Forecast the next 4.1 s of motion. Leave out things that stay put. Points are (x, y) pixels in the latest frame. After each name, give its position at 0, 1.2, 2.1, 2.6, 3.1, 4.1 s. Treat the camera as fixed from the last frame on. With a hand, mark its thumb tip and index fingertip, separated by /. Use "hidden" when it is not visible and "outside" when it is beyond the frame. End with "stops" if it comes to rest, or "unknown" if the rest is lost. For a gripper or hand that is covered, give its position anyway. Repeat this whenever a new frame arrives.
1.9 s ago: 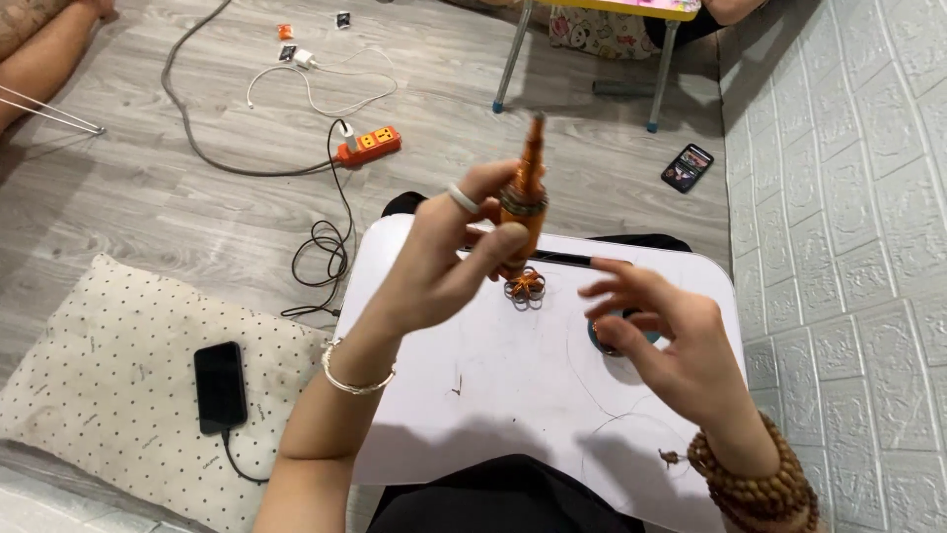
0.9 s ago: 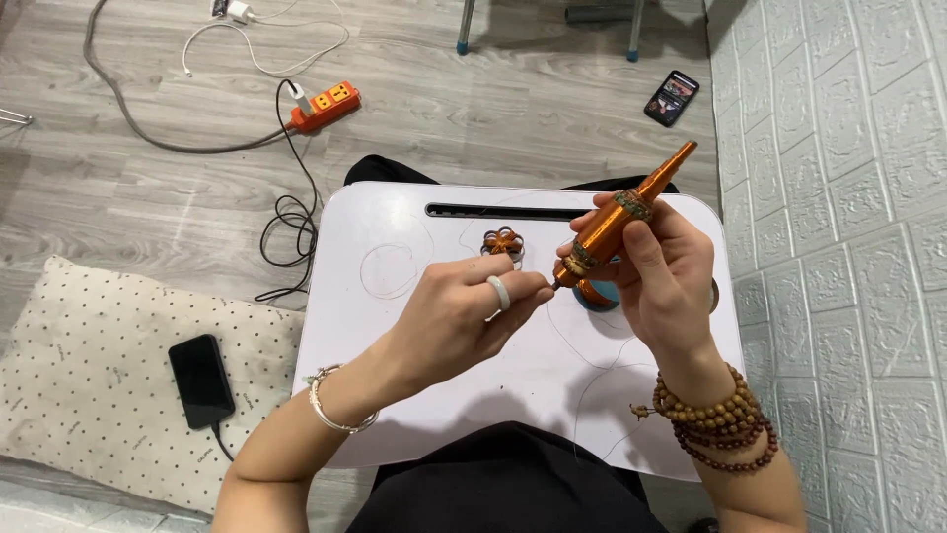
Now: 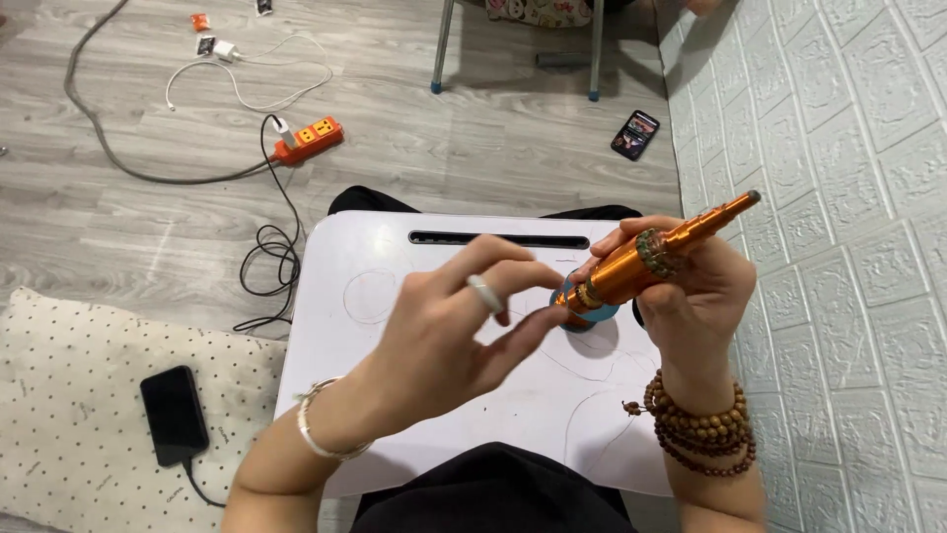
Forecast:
copper-wrapped pen-shaped winding tool: (639, 262) (591, 255) (595, 242) stops
thin strand of copper wire: hidden hidden (517, 265) (506, 277) (455, 316) (418, 331)
left hand: (559, 316)/(554, 280) (564, 280)/(550, 265) (482, 276)/(495, 277) (392, 325)/(410, 356) (283, 383)/(396, 329) (274, 208)/(81, 248)
right hand: (656, 308)/(631, 226) (581, 286)/(594, 232) (600, 243)/(598, 219) (601, 259)/(596, 210) (612, 263)/(598, 213) (599, 254)/(595, 217)

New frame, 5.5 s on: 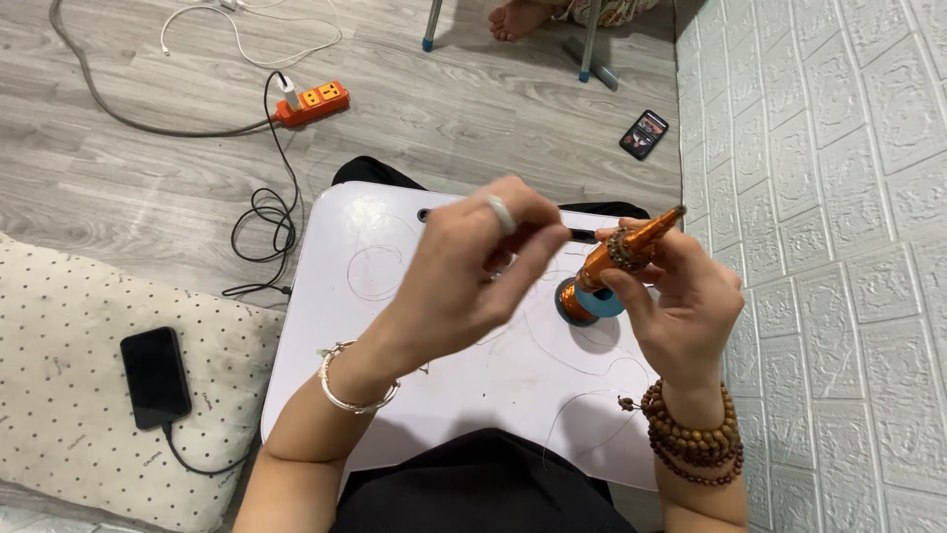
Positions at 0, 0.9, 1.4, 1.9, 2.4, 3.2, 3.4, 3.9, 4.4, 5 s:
copper-wrapped pen-shaped winding tool: (620, 253) (706, 232) (721, 253) (705, 286) (709, 290) (806, 289) (612, 295) (505, 332) (504, 318) (504, 318)
black smartphone with charging cable: (155, 378) (155, 378) (155, 378) (155, 378) (155, 378) (155, 378) (155, 378) (164, 366) (152, 374) (333, 325)
left hand: (563, 238)/(556, 243) (49, 100)/(96, 111) (485, 312)/(487, 303) (622, 354)/(627, 332) (593, 342)/(563, 349) (387, 206)/(380, 204) (347, 244)/(352, 226) (191, 353)/(126, 332) (140, 361)/(144, 339) (325, 317)/(285, 260)
right hand: (597, 278)/(629, 226) (720, 243)/(701, 197) (744, 276)/(697, 216) (721, 314)/(682, 246) (725, 320)/(690, 247) (856, 284)/(827, 247) (621, 296)/(607, 270) (493, 328)/(512, 321) (504, 319)/(515, 278) (371, 400)/(358, 305)

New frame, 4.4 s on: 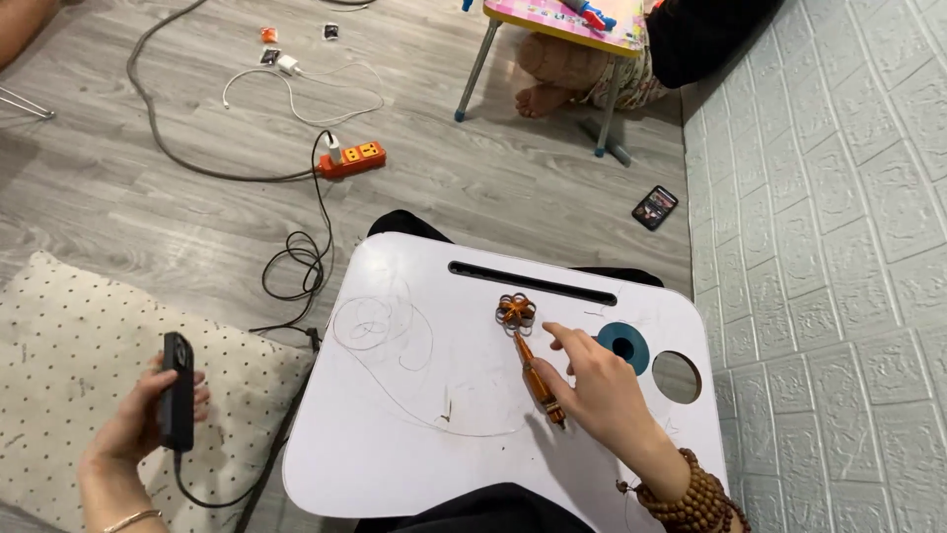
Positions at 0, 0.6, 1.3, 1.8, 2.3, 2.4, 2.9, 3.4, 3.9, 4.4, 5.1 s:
black smartphone with charging cable: (178, 391) (369, 359) (386, 362) (378, 358) (373, 360) (366, 364) (376, 361) (348, 372) (352, 366) (388, 353) (393, 362)
left hand: (170, 376)/(174, 354) (378, 350)/(341, 292) (362, 348)/(340, 308) outside outside outside (336, 349)/(304, 291) (340, 359)/(323, 285) (343, 381)/(328, 288) (348, 394)/(315, 287) (356, 356)/(350, 291)
right hand: (537, 364)/(548, 324) (408, 435)/(402, 339) (412, 418)/(422, 323) (404, 430)/(411, 325) (395, 418)/(395, 333) (397, 411)/(392, 335) (411, 409)/(402, 339) (387, 430)/(393, 347) (416, 412)/(406, 340) (401, 395)/(414, 330) (418, 384)/(409, 338)

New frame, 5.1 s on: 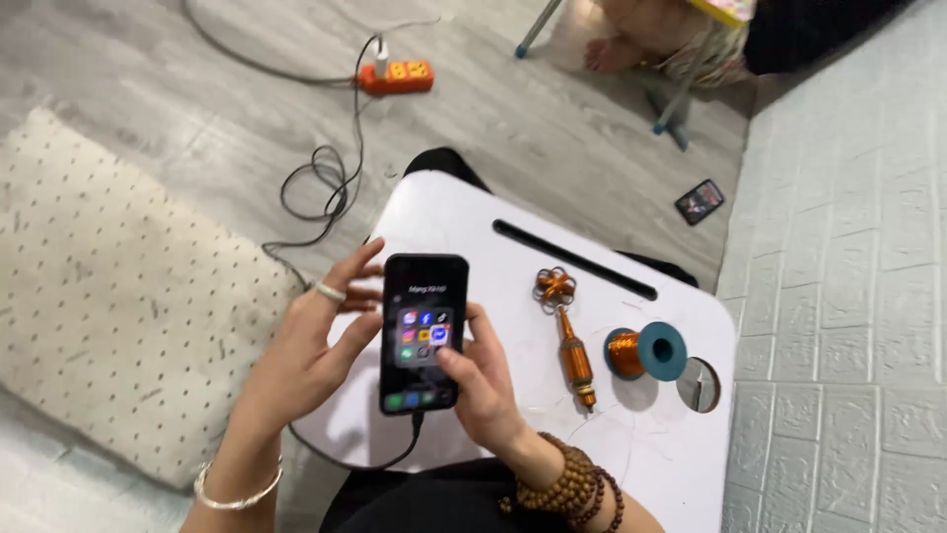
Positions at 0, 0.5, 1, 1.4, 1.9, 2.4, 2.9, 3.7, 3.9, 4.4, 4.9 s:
black smartphone with charging cable: (423, 333) (433, 325) (427, 313) (419, 305) stops
left hand: (379, 318)/(382, 243) (387, 308)/(396, 233) (392, 312)/(365, 222) (362, 339)/(359, 253) (393, 381)/(355, 261) (385, 372)/(346, 258) (394, 376)/(351, 261) (400, 368)/(348, 259) (399, 368)/(349, 261) (399, 365)/(350, 260) (400, 360)/(350, 261)
right hand: (439, 357)/(434, 305) (444, 375)/(450, 300) (435, 376)/(444, 291) (433, 378)/(463, 258) (446, 364)/(463, 256) (451, 360)/(462, 256) (447, 363)/(462, 259) (433, 375)/(463, 257) (429, 366)/(458, 258) (429, 377)/(458, 260) (447, 357)/(463, 259)

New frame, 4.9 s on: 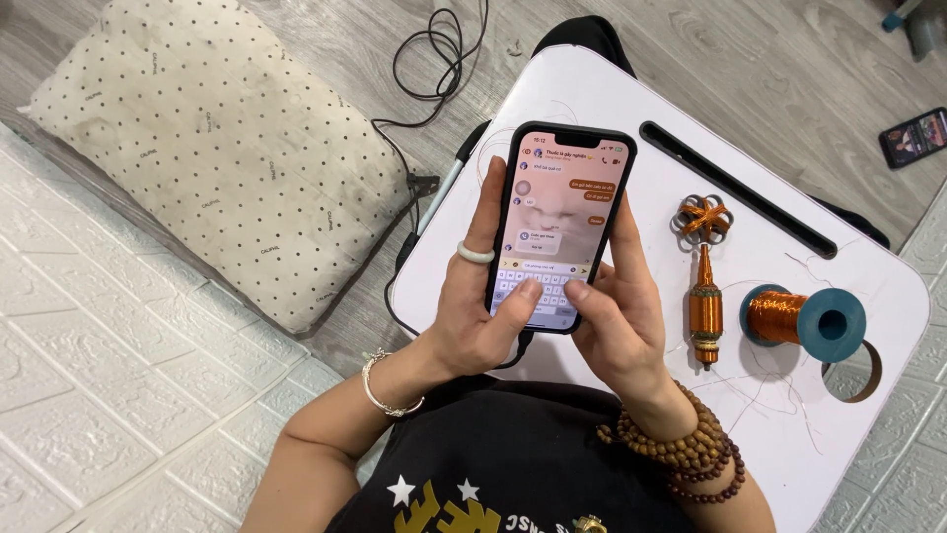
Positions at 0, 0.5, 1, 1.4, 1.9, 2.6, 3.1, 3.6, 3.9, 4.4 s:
black smartphone with charging cable: (559, 228) (561, 226) (563, 224) (565, 225) (566, 223) (558, 231) (557, 228) (526, 234) (520, 222) (445, 222)
left hand: (528, 285)/(493, 161) (516, 296)/(486, 159) (524, 314)/(501, 168) (526, 322)/(498, 166) (526, 322)/(503, 172) (508, 316)/(499, 175) (492, 250)/(510, 148) (509, 161)/(512, 120) (560, 258)/(485, 102) (465, 227)/(439, 104)
right hand: (575, 292)/(617, 181) (585, 286)/(620, 179) (560, 312)/(621, 178) (577, 292)/(622, 179) (549, 313)/(618, 182) (558, 325)/(607, 193) (599, 279)/(619, 175) (557, 301)/(598, 188) (519, 308)/(574, 184) (497, 333)/(499, 225)

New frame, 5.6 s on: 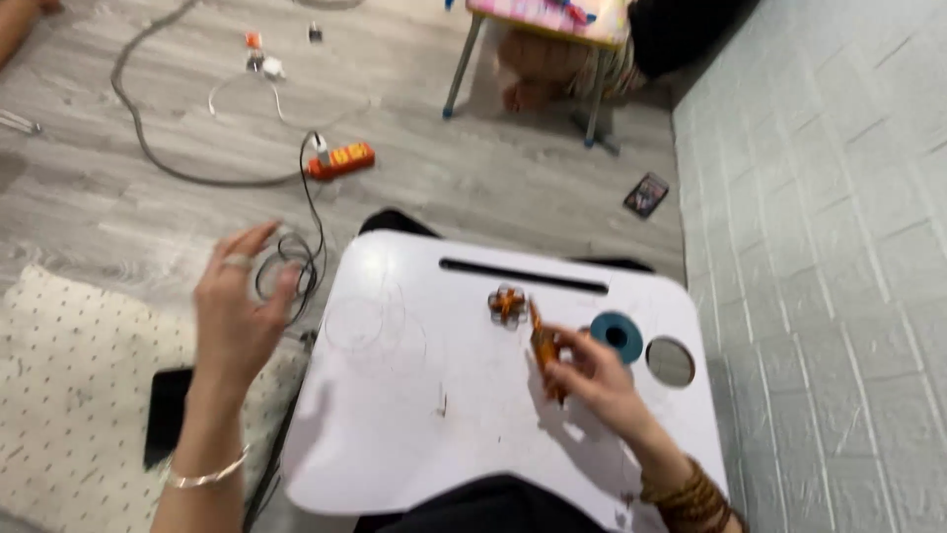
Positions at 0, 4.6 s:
copper-wrapped pen-shaped winding tool: (546, 352) (682, 456)
left hand: (298, 273)/(280, 228) outside
right hand: (546, 368)/(544, 323) (613, 361)/(599, 346)

